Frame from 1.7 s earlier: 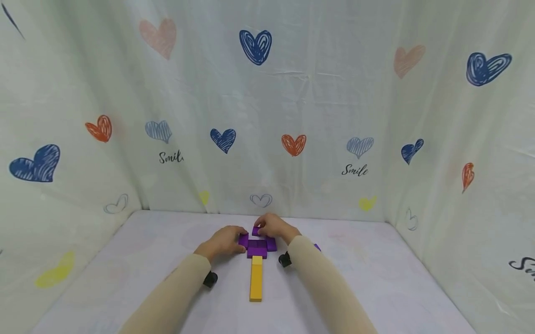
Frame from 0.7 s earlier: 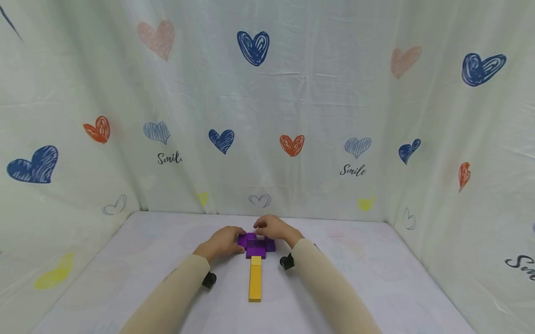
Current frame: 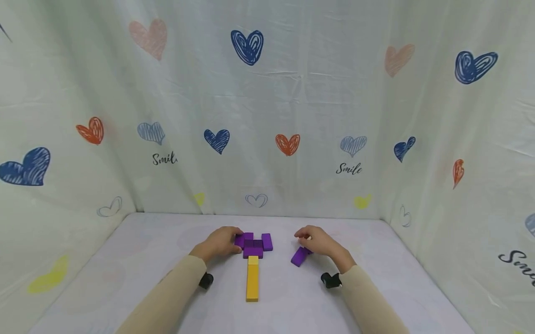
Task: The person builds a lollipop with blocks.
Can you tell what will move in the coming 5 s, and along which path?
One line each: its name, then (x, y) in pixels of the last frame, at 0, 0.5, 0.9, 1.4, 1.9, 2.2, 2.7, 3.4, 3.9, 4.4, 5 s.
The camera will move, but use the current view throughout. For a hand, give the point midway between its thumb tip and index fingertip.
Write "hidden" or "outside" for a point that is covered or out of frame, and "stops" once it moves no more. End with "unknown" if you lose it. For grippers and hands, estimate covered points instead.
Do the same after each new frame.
small purple cube: (308, 249) (310, 248) (310, 248) (310, 247) (303, 236) (282, 230) (259, 232) (258, 235) stops
right hand: (295, 241) (307, 250) (308, 250) (308, 250) (299, 238) (278, 232) (254, 233) (253, 236) (253, 236) (260, 236) (264, 243)

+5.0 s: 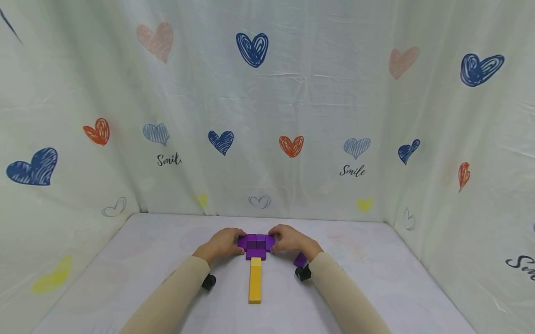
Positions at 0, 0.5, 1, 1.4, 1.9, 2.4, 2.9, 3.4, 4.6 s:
purple rectangular block: (300, 261) (300, 261) (300, 261) (302, 259) (304, 261) (304, 258) (295, 245) (282, 233) (257, 230)
right hand: (267, 245) (267, 244) (281, 252) (294, 259) (303, 261) (302, 259) (294, 245) (281, 234) (256, 230)

